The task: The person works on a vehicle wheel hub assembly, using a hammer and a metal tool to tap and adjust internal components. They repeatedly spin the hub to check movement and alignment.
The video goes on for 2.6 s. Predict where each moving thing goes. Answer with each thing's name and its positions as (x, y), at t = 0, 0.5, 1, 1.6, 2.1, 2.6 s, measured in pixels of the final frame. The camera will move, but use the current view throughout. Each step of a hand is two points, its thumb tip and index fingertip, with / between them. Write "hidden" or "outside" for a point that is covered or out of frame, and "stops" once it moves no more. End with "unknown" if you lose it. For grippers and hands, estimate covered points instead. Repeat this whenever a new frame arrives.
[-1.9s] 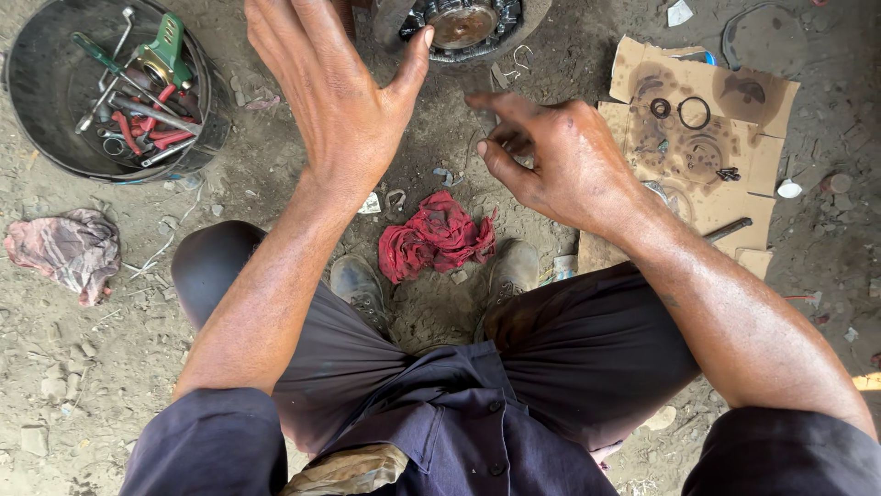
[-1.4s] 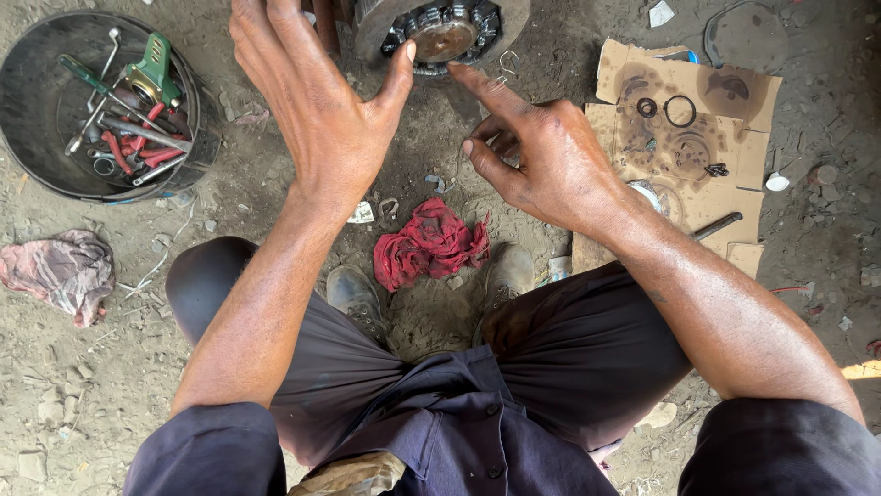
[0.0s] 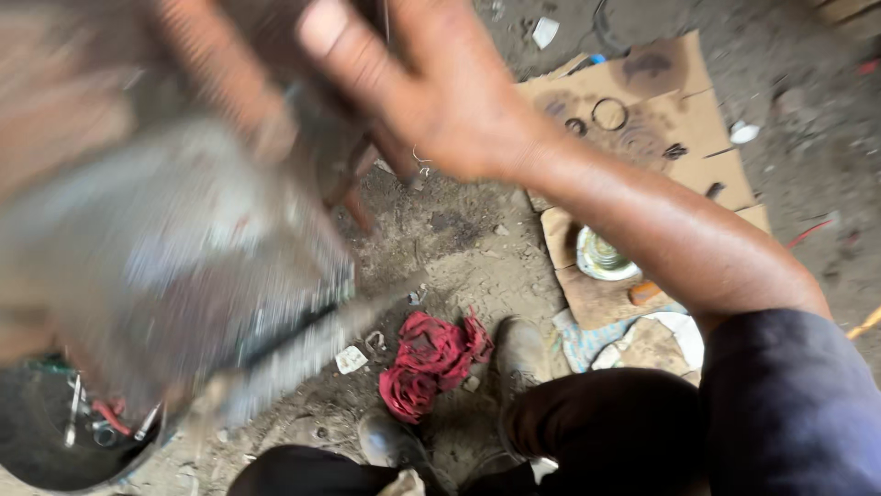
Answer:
rusty wheel hub with brake drum: (179, 179) outside outside hidden outside outside
right hand: (343, 53)/outside (354, 82)/outside (358, 72)/outside outside outside outside

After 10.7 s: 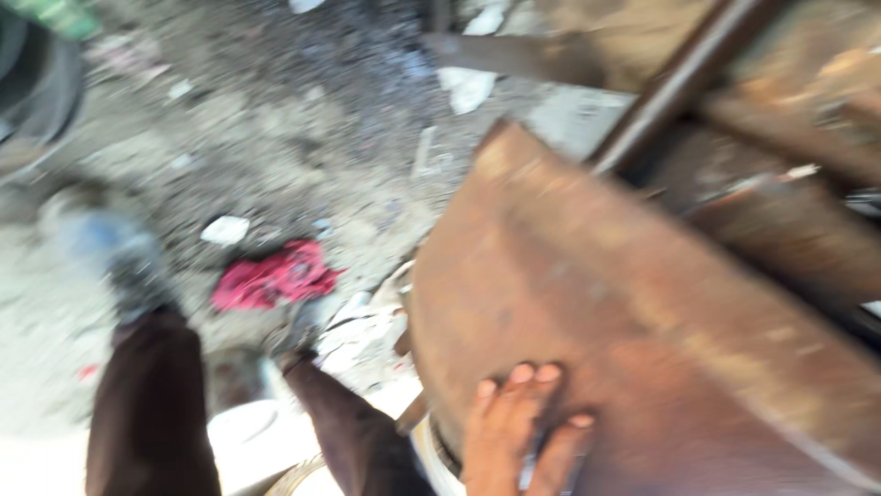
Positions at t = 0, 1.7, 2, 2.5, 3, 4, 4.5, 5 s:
rusty wheel hub with brake drum: (647, 344) (562, 460) (548, 386) (561, 380) (544, 353) (548, 414) (542, 412) (566, 386)
left hand: (580, 429)/(572, 417) (429, 433)/(409, 407) (436, 419)/(415, 390) (455, 425)/(445, 419) (452, 372)/(434, 378) outside unknown
right hand: (798, 446)/(772, 401) outside/(682, 483) (546, 379)/(541, 360) (536, 343)/(519, 329) (515, 338)/(531, 323) (558, 351)/(539, 315) (587, 448)/(574, 386) (554, 383)/(563, 372)

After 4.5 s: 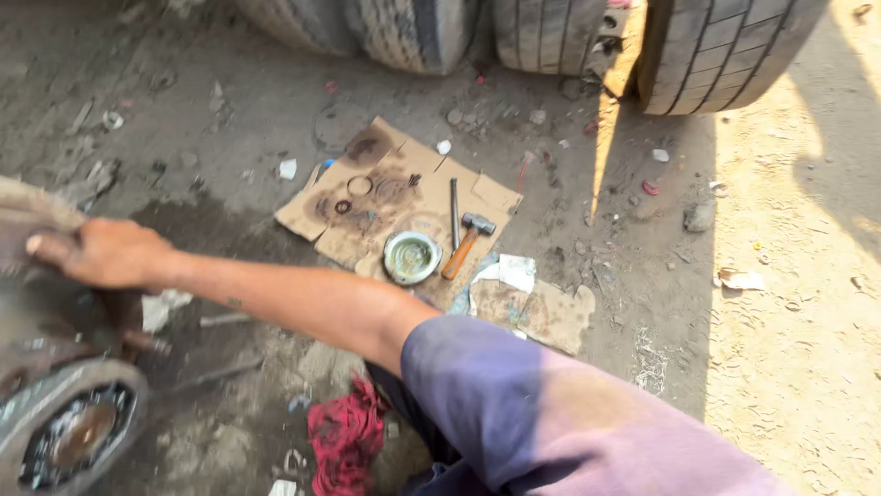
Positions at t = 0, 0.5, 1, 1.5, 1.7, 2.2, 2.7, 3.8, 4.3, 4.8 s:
rusty wheel hub with brake drum: (48, 310) outside outside outside outside outside outside outside stops
large octagonal ring spanner: (117, 420) (117, 420) (117, 420) (158, 384) (158, 379) (136, 397) (129, 412) (131, 406) (142, 401) (142, 401)
right hand: outside/(44, 248) (69, 273)/(46, 273) (111, 272)/(126, 285) (139, 307)/(167, 334) (175, 321)/(174, 338) (171, 441)/(178, 423) (171, 418)/(179, 408) (186, 410)/(202, 399) (287, 282)/(303, 256) (455, 249)/(463, 253)

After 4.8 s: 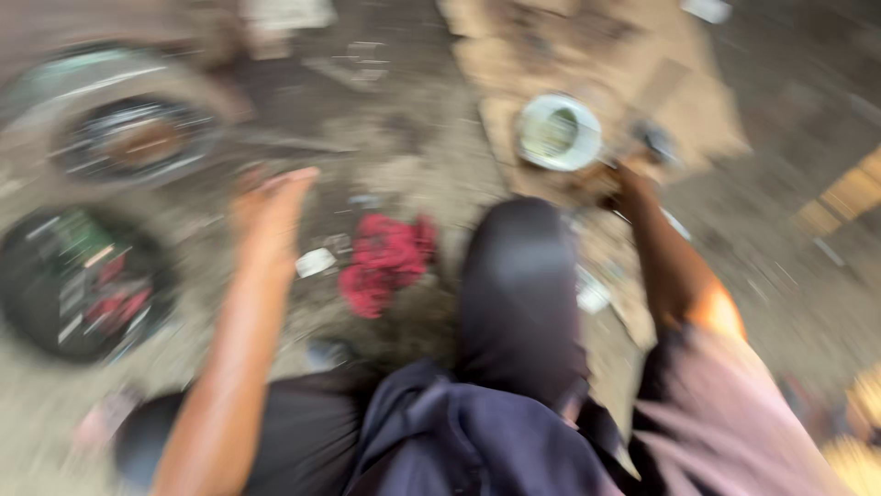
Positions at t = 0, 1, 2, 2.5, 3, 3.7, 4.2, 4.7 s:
large octagonal ring spanner: (200, 141) (211, 146) (227, 144) (227, 140) (227, 146) (212, 147) (221, 148) (206, 151)
hammer with orange handle: (639, 152) (410, 101) (284, 111) (297, 112) (303, 106) (314, 106) (236, 138) (67, 241)
left hand: (306, 177)/(264, 163) (339, 142)/(324, 137) (324, 125)/(336, 148) (331, 131)/(346, 158) (325, 128)/(335, 151) (314, 124)/(321, 132) (324, 134)/(338, 151) (325, 139)/(338, 158)
right hand: (611, 153)/(615, 163) (471, 108)/(493, 89) (362, 95)/(354, 83) (377, 91)/(374, 83) (387, 100)/(391, 92) (408, 95)/(415, 79) (389, 113)/(408, 112) (330, 141)/(350, 148)

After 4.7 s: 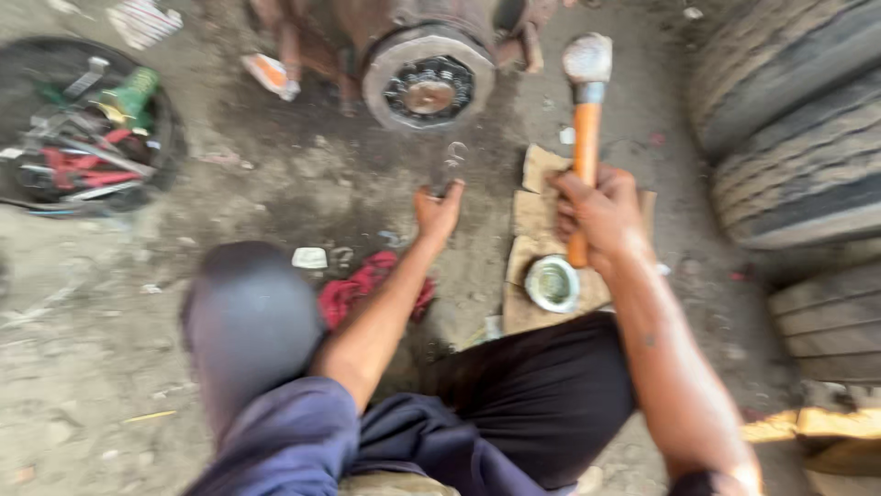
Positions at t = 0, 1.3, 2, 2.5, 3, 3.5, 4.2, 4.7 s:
hammer with orange handle: (586, 127) (570, 130) (572, 97) (573, 103) (575, 101) (568, 92) (608, 38) (580, 46)
left hand: (462, 173)/(457, 191) (454, 133)/(449, 141) (451, 138)/(443, 147) (451, 148)/(451, 159) (459, 164)/(441, 165) (454, 147)/(452, 160) (454, 153)/(453, 162) (454, 155)/(452, 162)
right hand: (551, 177)/(560, 189) (543, 179)/(548, 190) (554, 143)/(563, 158) (549, 150)/(554, 158) (544, 146)/(553, 161) (555, 139)/(559, 140) (592, 90)/(591, 86) (575, 76)/(577, 73)

